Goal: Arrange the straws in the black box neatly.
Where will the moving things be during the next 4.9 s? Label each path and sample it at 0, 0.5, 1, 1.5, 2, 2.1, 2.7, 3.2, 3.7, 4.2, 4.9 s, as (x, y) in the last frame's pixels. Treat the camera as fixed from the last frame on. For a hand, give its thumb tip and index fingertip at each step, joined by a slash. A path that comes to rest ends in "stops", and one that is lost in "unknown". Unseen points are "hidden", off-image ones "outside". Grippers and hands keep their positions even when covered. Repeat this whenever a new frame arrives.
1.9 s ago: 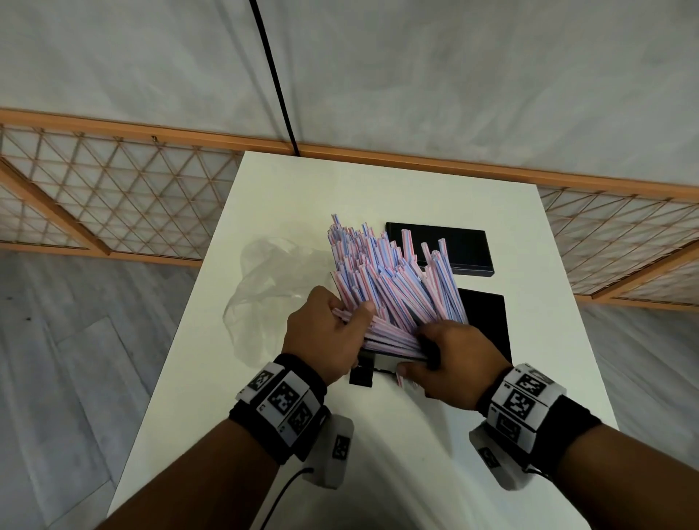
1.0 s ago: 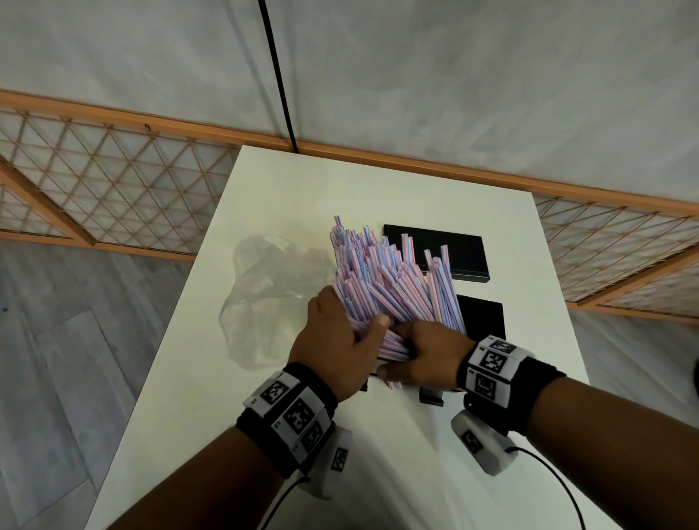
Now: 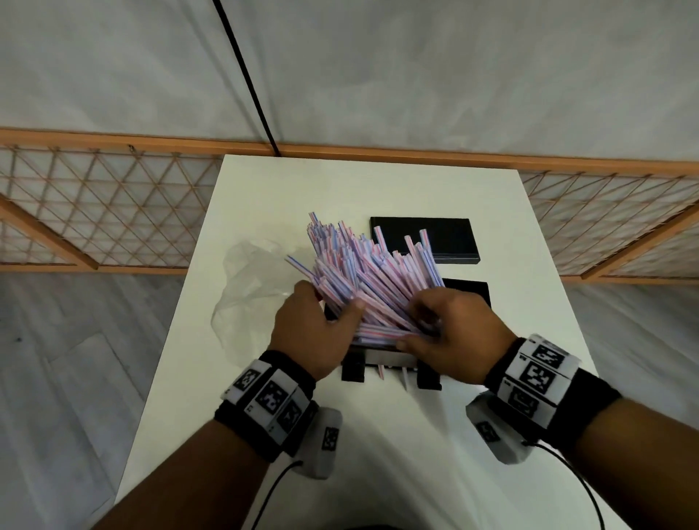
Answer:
left hand: (358, 301)/(331, 299) (375, 299)/(348, 302) (379, 295)/(342, 299) (366, 282)/(347, 285) (367, 294)/(335, 300) (367, 290)/(329, 299) (355, 277)/(334, 304) (365, 293)/(342, 291) (350, 299)/(324, 298) (334, 273)/(327, 302) (352, 283)/(336, 301)
right hand: (399, 346)/(417, 331) (384, 364)/(400, 347) (370, 362)/(393, 352) (347, 359)/(354, 340) (374, 349)/(383, 308) (392, 345)/(407, 309) (374, 366)/(405, 357) (363, 368)/(358, 323) (391, 357)/(398, 315) (382, 362)/(396, 345) (360, 351)/(380, 323)

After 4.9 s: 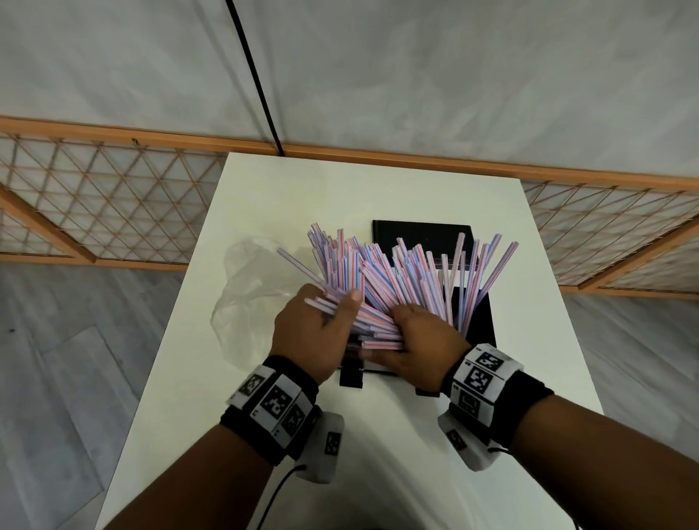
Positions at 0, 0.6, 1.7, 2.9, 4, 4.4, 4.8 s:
bundle of pink and blue striped straws: (382, 288) (388, 297) (375, 294) (380, 284) (369, 291) (365, 281) (371, 297)
left hand: (355, 286)/(338, 303) (331, 259)/(325, 260) (326, 270)/(330, 278) (358, 287)/(334, 273) (362, 272)/(336, 261) (352, 257)/(344, 261) (333, 268)/(315, 259)
right hand: (361, 354)/(381, 327) (457, 288)/(472, 275) (389, 358)/(407, 341) (358, 350)/(382, 335) (395, 332)/(423, 319) (385, 330)/(393, 299) (445, 332)/(464, 318)

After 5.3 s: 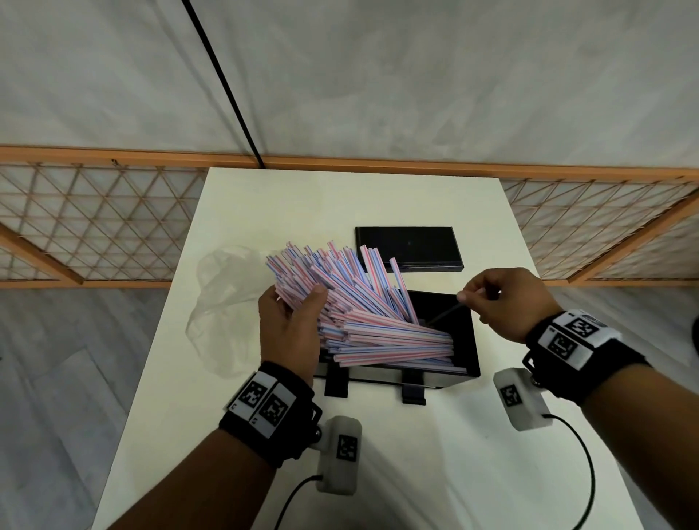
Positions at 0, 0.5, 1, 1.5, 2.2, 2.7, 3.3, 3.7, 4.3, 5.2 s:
bundle of pink and blue striped straws: (352, 307) (347, 305) (340, 301) (336, 299) (353, 307) (351, 304) (347, 303) (349, 304) (352, 306) (361, 313)
single striped straw: (448, 311) (403, 291) hidden hidden hidden hidden hidden hidden hidden hidden
left hand: (322, 284)/(299, 276) (334, 286)/(306, 274) (333, 292)/(314, 279) (326, 288)/(322, 277) (349, 298)/(326, 300) (338, 299)/(324, 293) (334, 301)/(318, 292) (345, 311)/(333, 292) (355, 335)/(322, 314) (324, 396)/(324, 404)
right hand: (458, 294)/(468, 297) (402, 300)/(400, 298) (375, 361)/(387, 319) (352, 332)/(358, 288) (370, 369)/(377, 356) (354, 361)/(360, 342) (348, 362)/(353, 337) (353, 376)/(362, 340) (417, 379)/(422, 374) (433, 431)/(423, 396)

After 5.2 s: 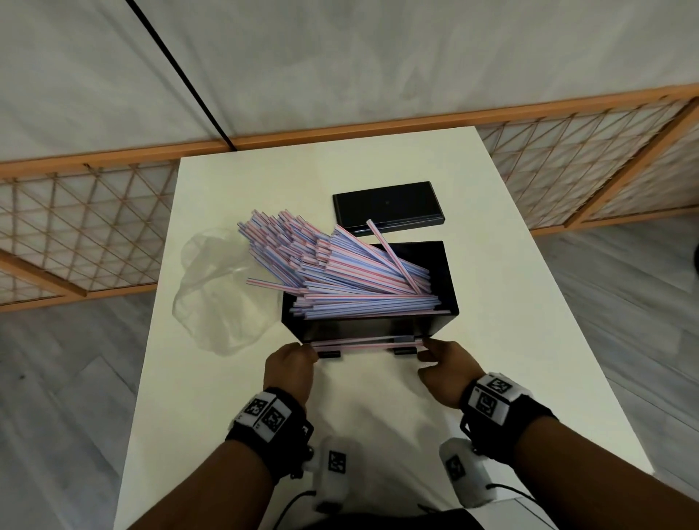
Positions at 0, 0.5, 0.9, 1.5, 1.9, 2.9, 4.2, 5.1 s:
bundle of pink and blue striped straws: (341, 273) (341, 273) (341, 273) (341, 273) (341, 273) (328, 266) (321, 265) (321, 272)
small bunch of striped straws: (366, 344) (367, 344) (369, 345) (355, 361) (345, 321) hidden hidden hidden
left hand: (315, 355)/(316, 362) (314, 346)/(318, 350) (317, 349)/(316, 348) (308, 351)/(302, 350) (316, 294)/(316, 297) (255, 244)/(252, 249) (305, 218)/(293, 214) (261, 234)/(259, 235)
right hand: (426, 375)/(415, 345) (416, 376)/(409, 345) (415, 372)/(423, 353) (400, 356)/(419, 352) (347, 327)/(369, 324) (364, 292)/(384, 271) (342, 305)/(354, 249) (355, 295)/(380, 264)

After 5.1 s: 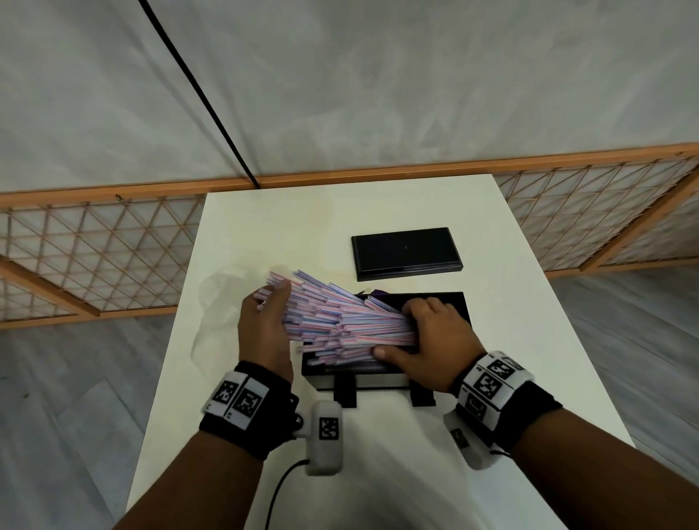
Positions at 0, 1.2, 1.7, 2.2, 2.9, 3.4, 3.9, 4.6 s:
left hand: (285, 284)/(282, 283) (314, 303)/(301, 306) (322, 312)/(311, 307) (320, 306)/(319, 332) (306, 310)/(308, 323) (277, 308)/(293, 301) (288, 308)/(292, 305) (276, 308)/(292, 308)
right hand: (376, 351)/(400, 316) (363, 377)/(367, 350) (375, 369)/(405, 356) (398, 345)/(401, 335) (373, 355)/(384, 351) (351, 370)/(351, 343) (360, 370)/(372, 350) (331, 364)/(353, 341)

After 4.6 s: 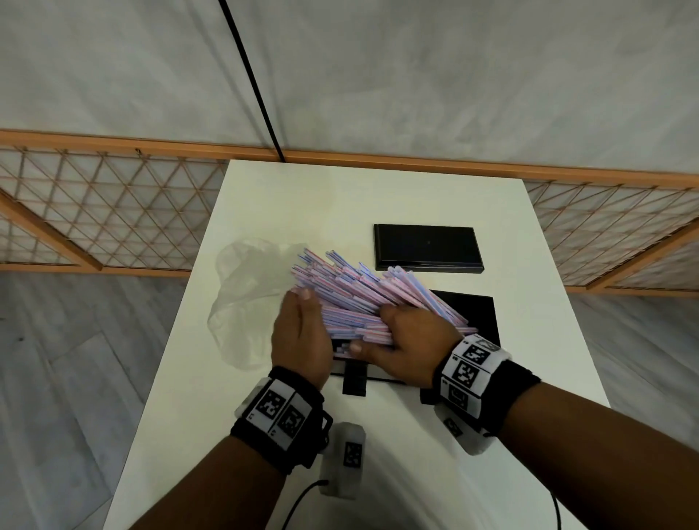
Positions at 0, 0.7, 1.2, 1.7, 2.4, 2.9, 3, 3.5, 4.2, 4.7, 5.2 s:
left hand: (306, 286)/(319, 288) (314, 289)/(325, 303) (338, 292)/(327, 281) (345, 302)/(332, 287) (325, 288)/(320, 283) (313, 281)/(334, 299) (319, 280)/(322, 291) (332, 282)/(311, 274) (336, 283)/(335, 294) (330, 290)/(337, 290) (327, 290)/(309, 290)
right hand: (354, 350)/(374, 329) (398, 356)/(410, 359) (372, 365)/(359, 332) (374, 362)/(386, 328) (364, 365)/(363, 333) (362, 370)/(364, 323) (368, 367)/(374, 334) (361, 356)/(378, 320) (388, 362)/(392, 345) (362, 357)/(374, 331) (367, 358)/(387, 326)

